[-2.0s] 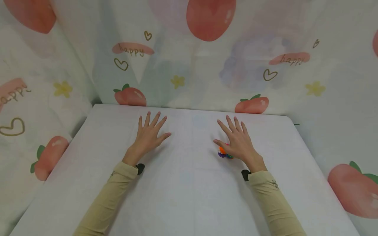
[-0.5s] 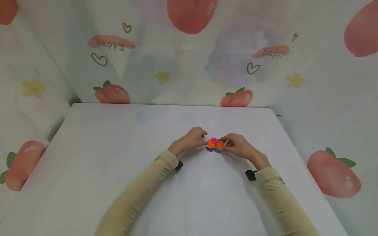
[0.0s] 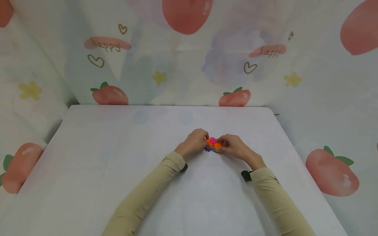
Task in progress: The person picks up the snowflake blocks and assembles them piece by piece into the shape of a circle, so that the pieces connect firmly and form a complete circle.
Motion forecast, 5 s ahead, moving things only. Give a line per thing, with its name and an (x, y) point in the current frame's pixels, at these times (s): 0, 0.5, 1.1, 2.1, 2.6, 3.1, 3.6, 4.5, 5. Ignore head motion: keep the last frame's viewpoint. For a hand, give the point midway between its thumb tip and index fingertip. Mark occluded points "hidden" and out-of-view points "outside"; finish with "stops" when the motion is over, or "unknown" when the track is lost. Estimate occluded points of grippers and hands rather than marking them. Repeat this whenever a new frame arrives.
orange snowflake block: (209, 142) (195, 140) (182, 140) (175, 139) (173, 141) (171, 147) (167, 139) (170, 141) (172, 144)
orange snowflake block: (217, 146) (215, 144) (209, 140) (181, 138) (178, 141) (176, 142) (170, 133) (172, 135) (174, 138)
orange snowflake block: hidden (203, 144) (203, 144) (203, 144) (203, 144) (203, 144) (203, 144) (200, 139) (187, 136)
left hand: (215, 142) (200, 140) (188, 141) (180, 139) (179, 141) (182, 140) (176, 134) (179, 135) (181, 138)
right hand: (224, 147) (222, 144) (216, 141) (188, 136) (185, 137) (184, 136) (204, 134) (206, 139) (194, 135)

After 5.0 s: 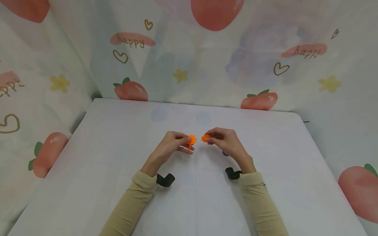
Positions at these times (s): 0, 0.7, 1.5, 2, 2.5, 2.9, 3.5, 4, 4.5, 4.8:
orange snowflake block: (190, 146) (191, 153) (192, 157) (189, 154) (189, 154) (189, 155) (189, 156) (190, 157) (189, 159) (188, 162)
orange snowflake block: (192, 140) (193, 147) (192, 150) (189, 148) (188, 148) (188, 149) (189, 150) (190, 151) (190, 153) (189, 156)
orange snowflake block: (206, 138) (197, 143) (195, 142) (191, 140) (191, 139) (192, 140) (193, 141) (195, 144) (195, 146) (194, 150)
light green snowflake block: (227, 147) (227, 147) (227, 147) (227, 147) (226, 145) (220, 142) (207, 138) (202, 140) (200, 143) (199, 146)
left hand: (199, 140) (200, 146) (203, 143) (200, 141) (199, 141) (200, 142) (201, 143) (203, 146) (202, 148) (202, 150)
right hand: (213, 138) (205, 143) (212, 139) (232, 139) (234, 144) (226, 141) (215, 137) (209, 139) (208, 140) (206, 143)

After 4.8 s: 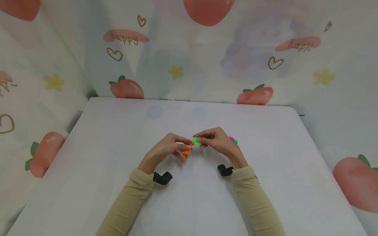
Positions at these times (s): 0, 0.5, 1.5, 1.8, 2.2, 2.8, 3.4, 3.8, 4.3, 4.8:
white snowflake block: hidden hidden hidden (223, 144) (223, 141) (219, 142) (210, 138) (204, 137) (198, 139) (197, 140)
right hand: (203, 138) (205, 138) (213, 137) (226, 138) (230, 141) (227, 142) (215, 138) (210, 138) (206, 139) (204, 140)

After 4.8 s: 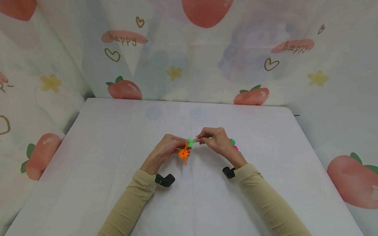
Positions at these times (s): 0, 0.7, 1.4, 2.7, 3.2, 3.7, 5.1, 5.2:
orange snowflake block: (185, 161) (190, 167) (187, 164) (188, 165) (189, 166) (188, 163) (193, 173) (193, 172)
orange snowflake block: (184, 154) (186, 160) (183, 158) (183, 158) (183, 159) (182, 158) (186, 168) (186, 167)
orange snowflake block: (187, 147) (187, 155) (184, 152) (184, 152) (185, 153) (183, 151) (186, 161) (185, 160)
light green snowflake block: (190, 143) (189, 150) (185, 147) (186, 148) (187, 148) (185, 147) (184, 154) (184, 154)
white snowflake block: (196, 140) (195, 142) (190, 142) (190, 142) (191, 143) (189, 141) (187, 147) (187, 147)
pink snowflake block: hidden hidden (226, 141) (214, 137) (198, 138) (195, 136) (191, 143) (191, 142)
right hand: (203, 140) (202, 142) (233, 143) (221, 138) (206, 136) (202, 135) (217, 137) (221, 137)

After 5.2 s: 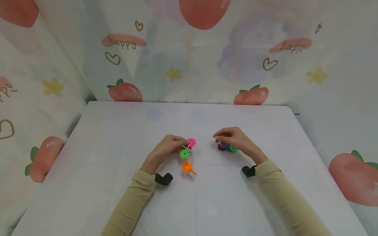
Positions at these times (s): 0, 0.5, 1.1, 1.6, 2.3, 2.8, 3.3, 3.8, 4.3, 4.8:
orange snowflake block: (194, 172) (193, 173) (192, 172) (194, 171) (197, 168) (194, 168) (203, 169) (204, 169) (195, 169) (194, 169)
orange snowflake block: (187, 168) (187, 168) (186, 168) (187, 166) (190, 164) (187, 164) (195, 168) (196, 168) (188, 167) (188, 167)
light green snowflake block: (233, 149) (233, 149) (232, 145) (221, 137) (203, 137) (196, 138) (196, 139) (194, 141) (190, 139) (190, 139)
right hand: (222, 137) (237, 142) (240, 146) (228, 139) (211, 138) (204, 141) (203, 140) (206, 138) (225, 140) (227, 147)

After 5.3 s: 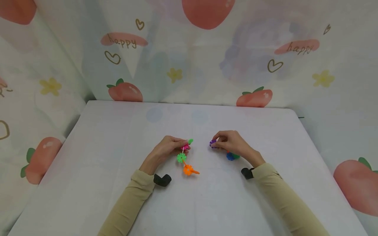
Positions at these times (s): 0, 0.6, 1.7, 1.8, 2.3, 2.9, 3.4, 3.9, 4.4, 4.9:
orange snowflake block: (196, 172) (196, 172) (202, 180) (202, 180) (204, 177) (206, 176) stops
orange snowflake block: (188, 170) (188, 170) (194, 178) (194, 178) (198, 177) stops
orange snowflake block: (184, 165) (185, 164) (190, 174) (189, 174) (192, 173) stops
light green snowflake block: (181, 158) (182, 158) (186, 169) (185, 168) (187, 168) stops
white snowflake block: (183, 151) (184, 152) (185, 161) (184, 161) (185, 161) stops
pink snowflake block: (185, 147) (186, 148) (185, 155) stops
light green snowflake block: (190, 142) (191, 141) (188, 149) stops
purple snowflake block: (213, 143) (199, 139) (193, 144) stops
pink snowflake block: (228, 145) (228, 145) (228, 145) (228, 145) (228, 145) (224, 147) (208, 142) (197, 141) stops
right hand: (219, 144) (207, 137) (203, 140) (206, 139) (231, 143) (231, 146) (215, 142) (206, 142) stops

